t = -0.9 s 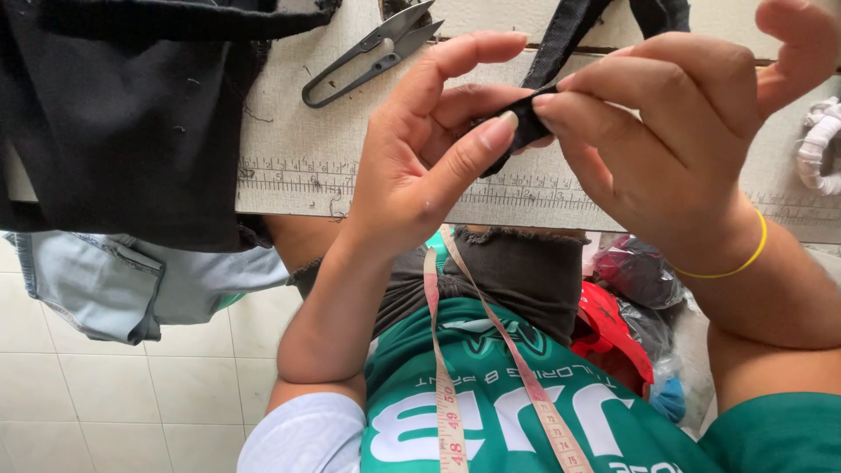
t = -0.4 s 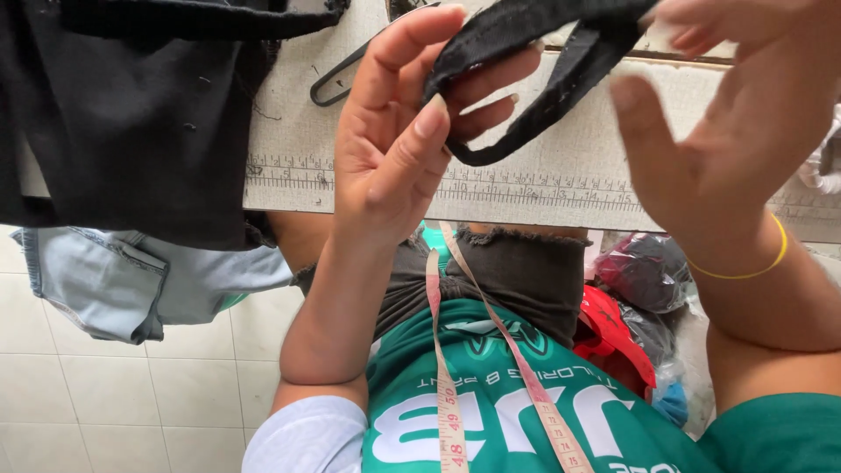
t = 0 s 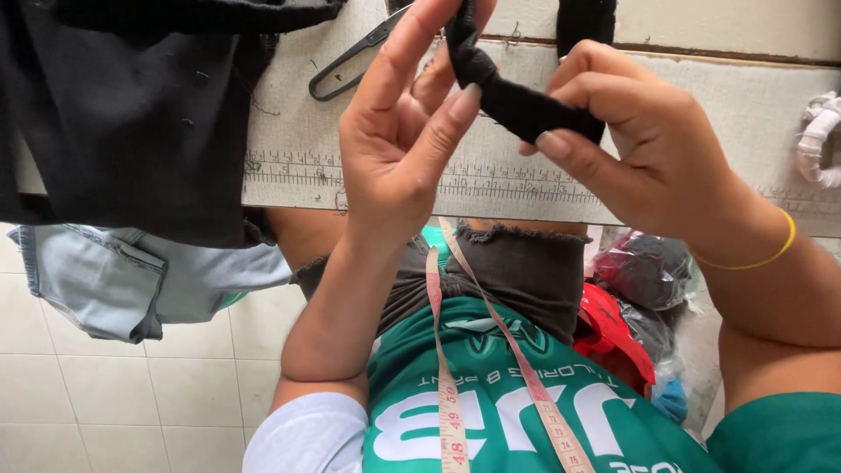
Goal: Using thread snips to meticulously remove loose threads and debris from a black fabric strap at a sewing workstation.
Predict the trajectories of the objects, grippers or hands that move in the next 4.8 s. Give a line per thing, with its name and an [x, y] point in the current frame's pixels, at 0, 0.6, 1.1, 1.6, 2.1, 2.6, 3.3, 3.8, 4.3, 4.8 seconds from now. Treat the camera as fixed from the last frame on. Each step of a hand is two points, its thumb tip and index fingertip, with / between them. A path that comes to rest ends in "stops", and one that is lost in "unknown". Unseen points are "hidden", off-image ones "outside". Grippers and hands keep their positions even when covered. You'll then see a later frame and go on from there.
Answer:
black fabric strap loop: [532, 79] [546, 82] [548, 74] [511, 115] [556, 143] [565, 139] [559, 126] [561, 125] [592, 120] [587, 108]
left hand: [473, 94]/[444, 2] [522, 108]/[526, 116] [519, 115]/[531, 107] [473, 91]/[442, 9] [564, 132]/[571, 98] [566, 142]/[557, 94] [498, 134]/[490, 55] [502, 105]/[519, 67] [550, 101]/[559, 110] [548, 82]/[541, 70]
right hand: [545, 141]/[523, 145] [593, 82]/[593, 70] [669, 16]/[675, 20] [584, 99]/[552, 52] [603, 106]/[558, 41] [593, 139]/[567, 25] [669, 108]/[642, 33] [603, 127]/[578, 114] [619, 103]/[596, 120] [638, 79]/[606, 54]

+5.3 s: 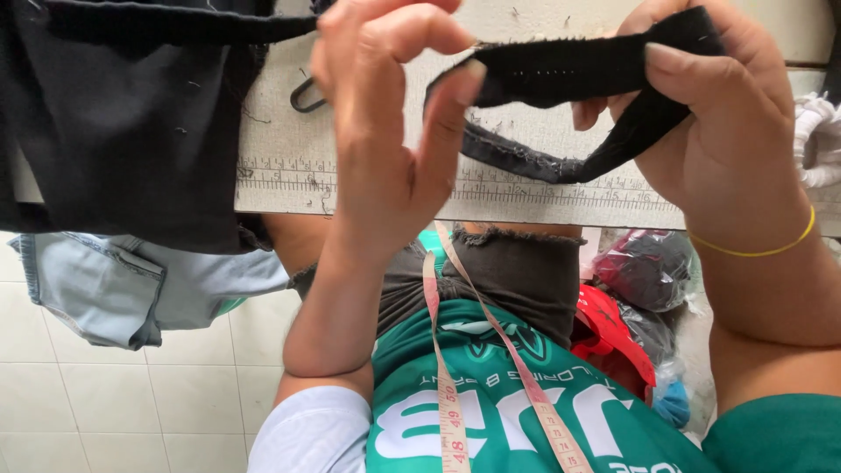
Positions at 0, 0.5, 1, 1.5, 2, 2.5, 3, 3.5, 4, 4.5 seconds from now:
black fabric strap loop: [572, 95] [592, 93] [618, 55] [595, 64] [545, 96] [536, 91] [553, 79] [509, 106] [501, 95] [547, 73]
left hand: [470, 70]/[463, 46] [553, 87]/[540, 69] outside/[565, 16] [568, 31]/outside [511, 52]/[517, 56] [510, 38]/[503, 39] [511, 45]/[489, 51] [535, 16]/[497, 52] outside/[477, 36] [490, 1]/outside
right hand: [658, 60]/[627, 54] [671, 33]/[620, 49] outside/[639, 13] outside/[659, 22] [561, 72]/[546, 41] [537, 49]/[546, 51] [590, 40]/[560, 25] [550, 67]/[552, 76] [554, 55]/[530, 65] [581, 42]/outside

